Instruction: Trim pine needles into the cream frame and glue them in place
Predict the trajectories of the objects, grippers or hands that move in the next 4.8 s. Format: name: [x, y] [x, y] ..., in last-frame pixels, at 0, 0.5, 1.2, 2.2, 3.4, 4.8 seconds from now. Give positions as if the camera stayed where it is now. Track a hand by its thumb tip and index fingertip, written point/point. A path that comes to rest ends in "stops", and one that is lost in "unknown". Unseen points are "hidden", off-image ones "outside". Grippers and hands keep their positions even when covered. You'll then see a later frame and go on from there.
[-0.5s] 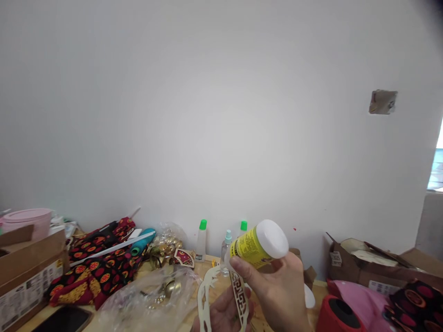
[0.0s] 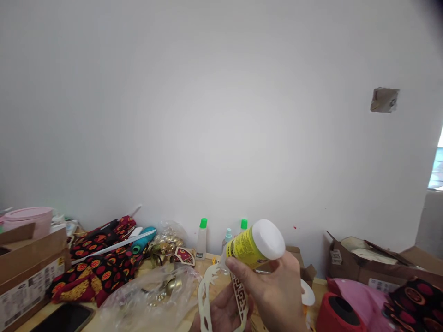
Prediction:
glue bottle with yellow label: [251, 247] [261, 242] [253, 247] [261, 242] [260, 243] [253, 258]
cream cutout frame: hidden hidden hidden [214, 298] [207, 296] [203, 296]
right hand: [234, 256]/[241, 250] [237, 252]/[244, 246] [234, 255]/[240, 248] [238, 251]/[244, 247] [237, 256]/[243, 249] [231, 272]/[238, 249]

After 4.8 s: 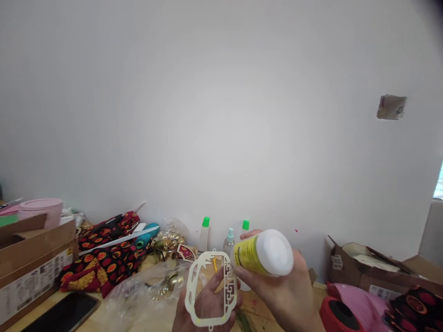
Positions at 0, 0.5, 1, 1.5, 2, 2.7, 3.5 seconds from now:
glue bottle with yellow label: [262, 254] [283, 245] [270, 246] [272, 251] [272, 251] [270, 258] [270, 255]
left hand: [185, 283]/[228, 269] [196, 294]/[225, 262] [187, 289]/[227, 267] [196, 297]/[227, 266] [185, 290]/[228, 265] [188, 291]/[226, 265] [183, 288]/[225, 267]
right hand: [240, 266]/[247, 246] [256, 257]/[262, 236] [253, 258]/[256, 248] [251, 265]/[257, 253] [251, 268]/[257, 253] [248, 284]/[254, 259] [249, 276]/[259, 236]

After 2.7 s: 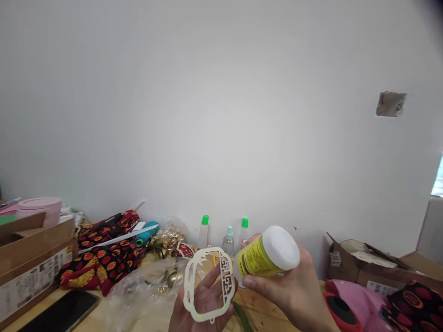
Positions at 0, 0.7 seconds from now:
right hand: [243, 280]/[250, 256] [245, 273]/[256, 233]

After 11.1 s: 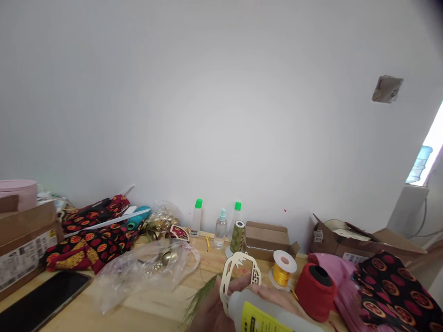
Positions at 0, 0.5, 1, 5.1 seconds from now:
glue bottle with yellow label: hidden hidden [290, 316] [370, 295]
cream cutout frame: [240, 280] [245, 290] [248, 294] [232, 285]
left hand: [225, 274]/[252, 277] [229, 281]/[259, 288] [233, 283]/[266, 295] [213, 279]/[250, 271]

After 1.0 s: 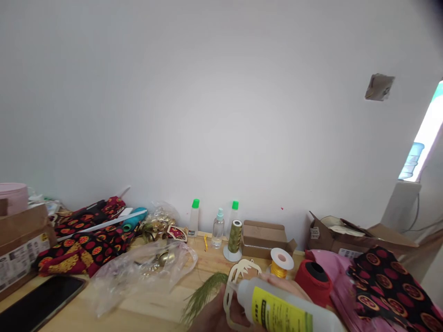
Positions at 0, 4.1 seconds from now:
glue bottle with yellow label: [285, 313] [362, 290]
cream cutout frame: [244, 292] [228, 284]
left hand: [229, 282]/[262, 293] [209, 278]/[246, 270]
right hand: [262, 288]/[255, 282] [320, 265]/[324, 267]

